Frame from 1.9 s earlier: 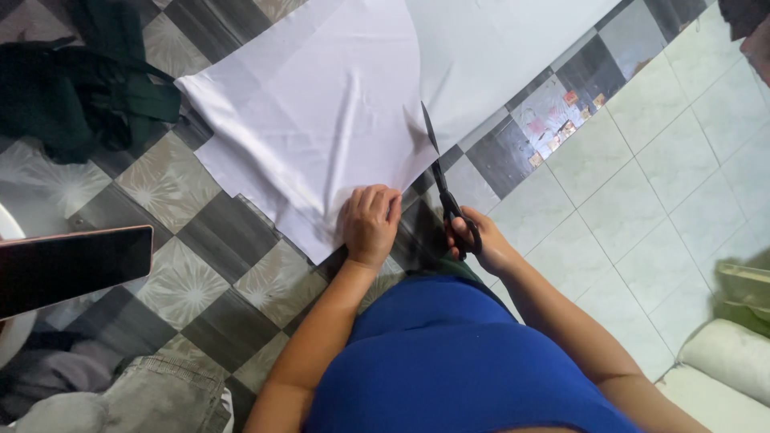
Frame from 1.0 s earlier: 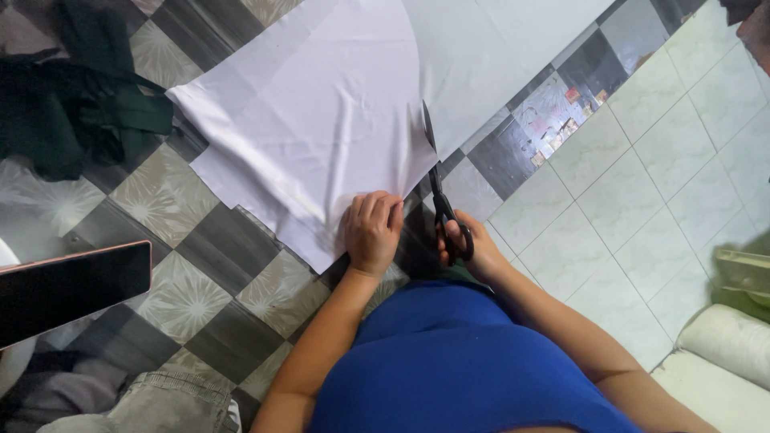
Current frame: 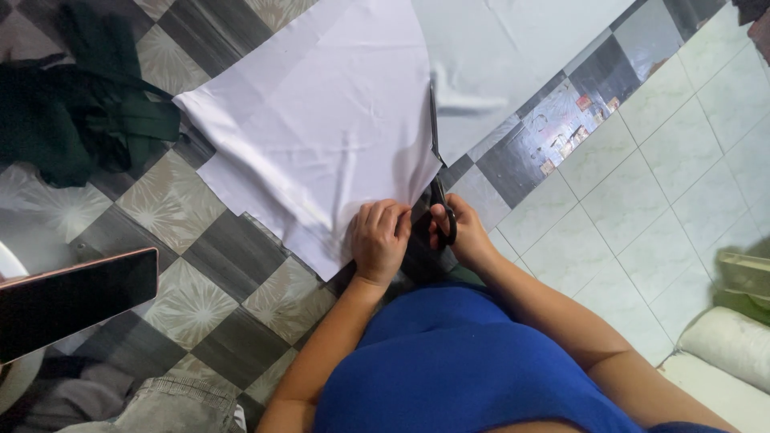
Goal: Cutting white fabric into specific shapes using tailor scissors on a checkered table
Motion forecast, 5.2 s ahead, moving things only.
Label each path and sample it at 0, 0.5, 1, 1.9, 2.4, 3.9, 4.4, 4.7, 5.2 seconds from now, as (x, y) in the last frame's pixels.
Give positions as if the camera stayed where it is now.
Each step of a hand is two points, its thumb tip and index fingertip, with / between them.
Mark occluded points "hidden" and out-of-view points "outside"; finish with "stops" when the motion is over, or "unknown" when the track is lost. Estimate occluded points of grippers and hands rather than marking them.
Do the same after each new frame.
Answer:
black tailor scissors: (438, 174) (437, 138) (440, 139) (450, 106) (461, 104) (439, 41) (461, 48) (445, 12) (503, 92)
white rectangular fabric piece: (313, 138) (312, 139) (311, 139) (318, 136) (316, 136) (330, 127) (344, 143) (346, 140) (350, 153)
left hand: (409, 209)/(406, 211) (407, 212)/(406, 209) (406, 210)/(406, 209) (405, 210)/(405, 211) (406, 210)/(406, 210) (412, 202)/(410, 207) (415, 211)/(413, 216) (418, 210)/(413, 214) (379, 262)/(368, 255)
right hand: (432, 205)/(432, 212) (440, 163)/(434, 180) (437, 170)/(439, 182) (453, 137)/(457, 150) (467, 131)/(469, 147) (442, 66)/(452, 85) (467, 62)/(466, 87) (447, 25)/(450, 54) (521, 116)/(524, 119)

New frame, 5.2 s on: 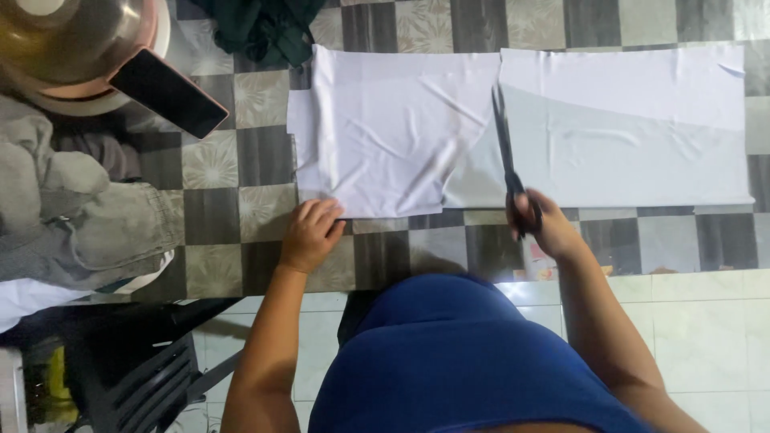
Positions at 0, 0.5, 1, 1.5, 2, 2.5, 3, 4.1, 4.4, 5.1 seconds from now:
black tailor scissors: (510, 171) (445, 270) (418, 282) (377, 232) (386, 254) (414, 296) (398, 280) (395, 231) (398, 229) (402, 196)
white rectangular fabric piece: (383, 135) (363, 133) (339, 144) (336, 149) (343, 143) (341, 145) (340, 143) (338, 143) (338, 142) (332, 139)
left hand: (344, 222)/(341, 210) (294, 205)/(294, 200) (274, 201)/(275, 199) (285, 217)/(278, 189) (247, 199)/(247, 165) (351, 245)/(355, 240) (369, 248)/(384, 233) (366, 246)/(381, 235) stops
right hand: (511, 193)/(516, 205) (451, 302)/(449, 309) (404, 322)/(416, 311) (352, 284)/(381, 267) (376, 289)/(394, 291) (406, 327)/(408, 335) (390, 309)/(392, 317) (387, 252)/(390, 267) (382, 252)/(389, 266) (390, 216)/(397, 230)

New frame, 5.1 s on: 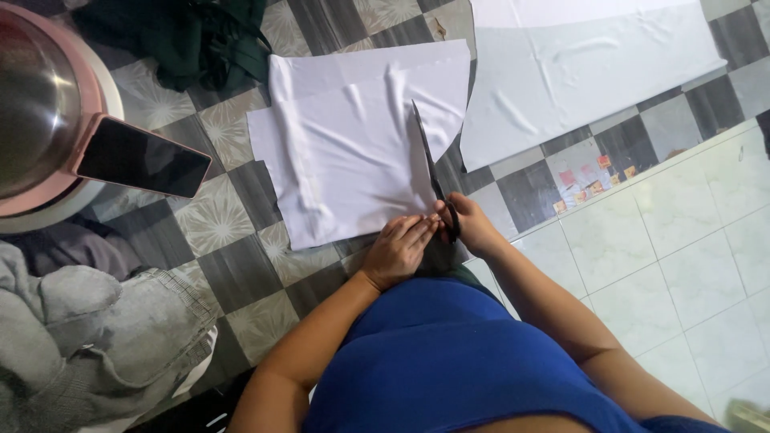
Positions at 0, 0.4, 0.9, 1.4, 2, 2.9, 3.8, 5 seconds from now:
black tailor scissors: (433, 178) (432, 161) (427, 152) (421, 121) (469, 123) outside outside outside
white rectangular fabric piece: (351, 147) (350, 148) (350, 151) (348, 153) (349, 160) (759, 235) outside outside
left hand: (425, 242)/(439, 224) (424, 243)/(439, 225) (424, 242)/(438, 225) (425, 242)/(438, 228) (431, 250)/(438, 232) outside outside (615, 43)/(625, 20)
right hand: (431, 202)/(439, 213) (433, 181)/(440, 196) (423, 173)/(431, 187) (416, 134)/(422, 155) (445, 191)/(457, 173) outside outside outside

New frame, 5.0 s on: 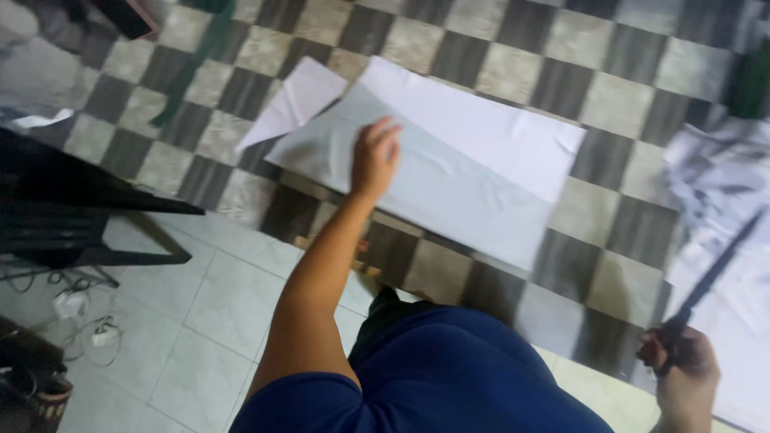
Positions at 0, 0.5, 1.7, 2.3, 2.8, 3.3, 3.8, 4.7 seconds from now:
black tailor scissors: (698, 295) (464, 221) (743, 421) (570, 294) (503, 244) (448, 219) (405, 244) (517, 279)
grey and white fabric panel: (439, 162) (439, 162) (439, 162) (429, 156) (433, 157) (420, 151) (363, 154) (359, 159)
white triangular fabric scrap: (298, 99) (306, 97) outside (748, 177) stops
left hand: (394, 143)/(401, 128) (262, 108)/(260, 109) (769, 145)/outside (477, 235)/(482, 204) (275, 163)/(254, 150) (269, 157)/(252, 131) (222, 116)/(201, 88) (442, 259)/(437, 246)
right hand: (652, 338)/(668, 335) (454, 273)/(466, 259) (682, 430)/outside (555, 341)/(571, 330) (503, 294)/(520, 272) (454, 266)/(466, 243) (406, 289)/(420, 272) (538, 309)/(538, 315)

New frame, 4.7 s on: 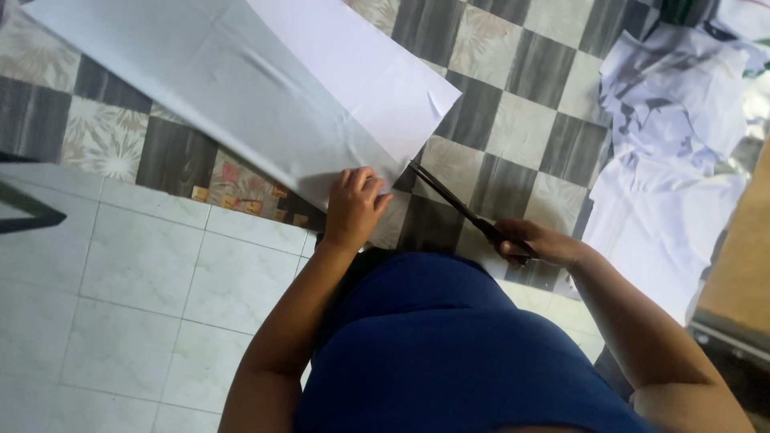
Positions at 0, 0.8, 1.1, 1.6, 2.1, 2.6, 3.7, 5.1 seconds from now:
black tailor scissors: (472, 216) (467, 188) (456, 184) (457, 186) (448, 205) (447, 212) (423, 192) (385, 160)
grey and white fabric panel: (271, 78) (296, 78) (293, 85) (293, 88) (291, 90) (295, 99) (289, 104) (286, 100)
left hand: (388, 199)/(382, 185) (382, 187)/(380, 187) (382, 188)/(380, 188) (381, 188)/(378, 190) (342, 189)/(323, 161) (328, 205)/(288, 168) (327, 209)/(284, 170) (325, 212)/(281, 171)
right hand: (494, 247)/(492, 250) (495, 209)/(499, 216) (480, 204)/(488, 208) (486, 210)/(486, 212) (469, 232)/(465, 231) (466, 243)/(466, 240) (442, 230)/(446, 227) (395, 191)/(403, 193)

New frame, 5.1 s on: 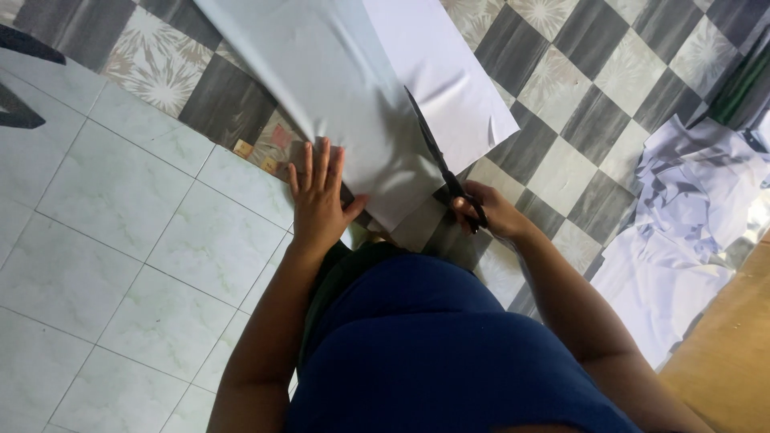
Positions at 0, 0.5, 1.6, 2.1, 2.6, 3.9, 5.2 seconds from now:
black tailor scissors: (445, 168) (440, 166) (422, 125) (414, 111) (405, 95) (388, 55) (362, 1)
grey and white fabric panel: (355, 78) (353, 79) (331, 48) (331, 48) (322, 38) (315, 27) (314, 19)
left hand: (367, 201)/(340, 150) (368, 201)/(340, 150) (316, 159)/(272, 103) (246, 76)/(194, 5) (248, 69)/(216, 9) (247, 59)/(216, 4) (247, 55)/outside
right hand: (449, 201)/(451, 204) (445, 208)/(449, 205) (425, 158)/(431, 168) (418, 148)/(427, 159) (406, 135)/(418, 145) (391, 94)/(398, 101) (357, 28)/(373, 50)

